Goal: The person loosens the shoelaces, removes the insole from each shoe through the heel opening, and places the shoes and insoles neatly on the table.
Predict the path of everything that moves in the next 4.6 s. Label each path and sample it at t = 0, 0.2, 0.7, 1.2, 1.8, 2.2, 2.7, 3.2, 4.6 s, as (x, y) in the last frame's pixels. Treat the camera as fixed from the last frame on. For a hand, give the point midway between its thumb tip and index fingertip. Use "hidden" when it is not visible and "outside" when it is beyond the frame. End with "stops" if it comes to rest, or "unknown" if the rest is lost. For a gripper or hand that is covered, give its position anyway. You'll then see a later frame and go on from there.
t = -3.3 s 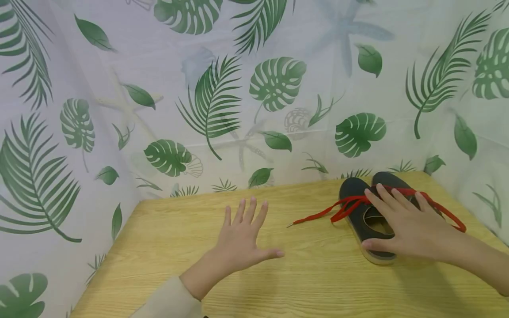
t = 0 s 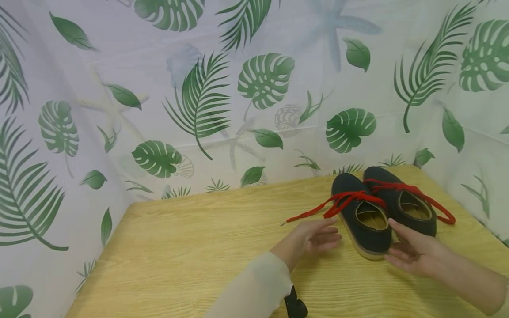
navy shoe with tan sole: (360, 215) (360, 215) (360, 215) (360, 215) (359, 215) (356, 216) (350, 216) (343, 220) (330, 228)
red shoelace: (344, 200) (344, 200) (346, 198) (346, 198) (344, 198) (339, 199) (332, 203) (322, 208) (315, 213)
left hand: (334, 214) (338, 209) (350, 202) (351, 200) (350, 204) (347, 205) (341, 209) (335, 215) (320, 210)
right hand: (386, 217) (385, 216) (388, 223) (383, 220) (384, 224) (383, 225) (375, 217) (368, 220) (363, 229)

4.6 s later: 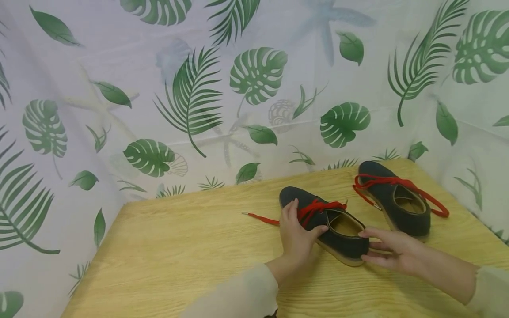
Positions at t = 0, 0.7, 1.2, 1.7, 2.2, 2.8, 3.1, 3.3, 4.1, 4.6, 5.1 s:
navy shoe with tan sole: (324, 224) (318, 229) (315, 232) (311, 234) (304, 236) (291, 238) (287, 239) (283, 241) stops
red shoelace: (309, 209) (306, 217) (302, 222) (298, 227) (294, 230) (284, 234) (280, 235) (275, 237) (273, 238) (272, 236) (271, 234)
right hand: (357, 225) (360, 227) (359, 225) (355, 221) (347, 219) (335, 219) (330, 220) (327, 222) stops

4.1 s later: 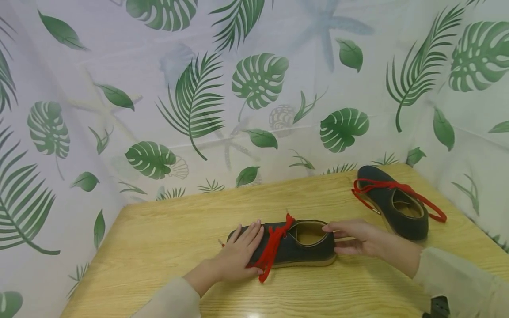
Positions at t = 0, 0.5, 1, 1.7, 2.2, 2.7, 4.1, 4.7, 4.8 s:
red shoelace: (273, 240) (272, 239) (271, 236) (268, 235) (264, 233) (257, 231) (231, 237) (228, 253) (228, 254)
left hand: (272, 241) (268, 235) (264, 228) (237, 204) (221, 210) (202, 215) (131, 238) (137, 244) (143, 242)

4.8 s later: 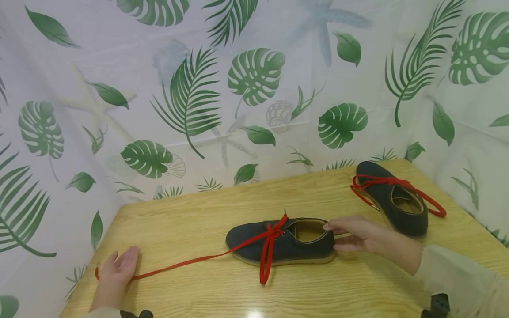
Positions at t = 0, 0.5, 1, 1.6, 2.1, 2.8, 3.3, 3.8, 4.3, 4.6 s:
red shoelace: (226, 253) (226, 253) (226, 253) (226, 253) (226, 253) (226, 253) (245, 246) stops
left hand: (141, 242) (180, 220) (209, 221) (241, 219) (258, 210) (280, 209) (289, 220) (285, 215) (274, 202) (267, 206)

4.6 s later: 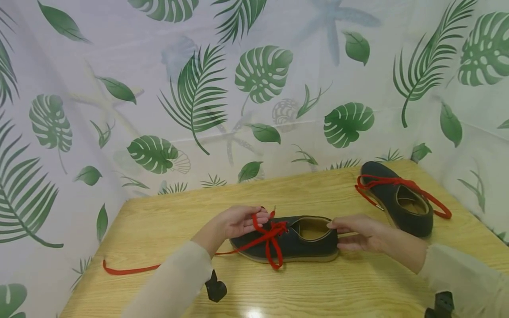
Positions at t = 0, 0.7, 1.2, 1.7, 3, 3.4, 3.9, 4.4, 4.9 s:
red shoelace: (252, 241) (238, 239) (224, 242) (215, 243) (207, 245) (208, 250) stops
left hand: (271, 204) (242, 207) (216, 214) (196, 219) (161, 230) (168, 236) (194, 233) (208, 234) (229, 238)

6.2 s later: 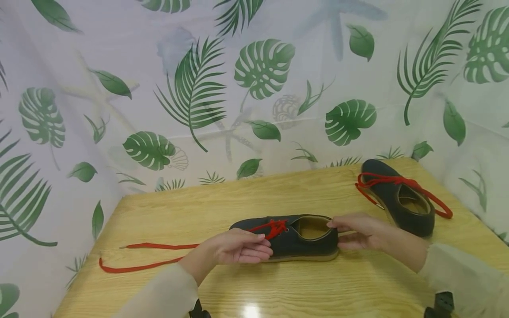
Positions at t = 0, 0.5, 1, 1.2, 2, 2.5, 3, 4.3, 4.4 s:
left hand: (275, 234) (288, 221) (291, 221) (291, 220) (289, 222) stops

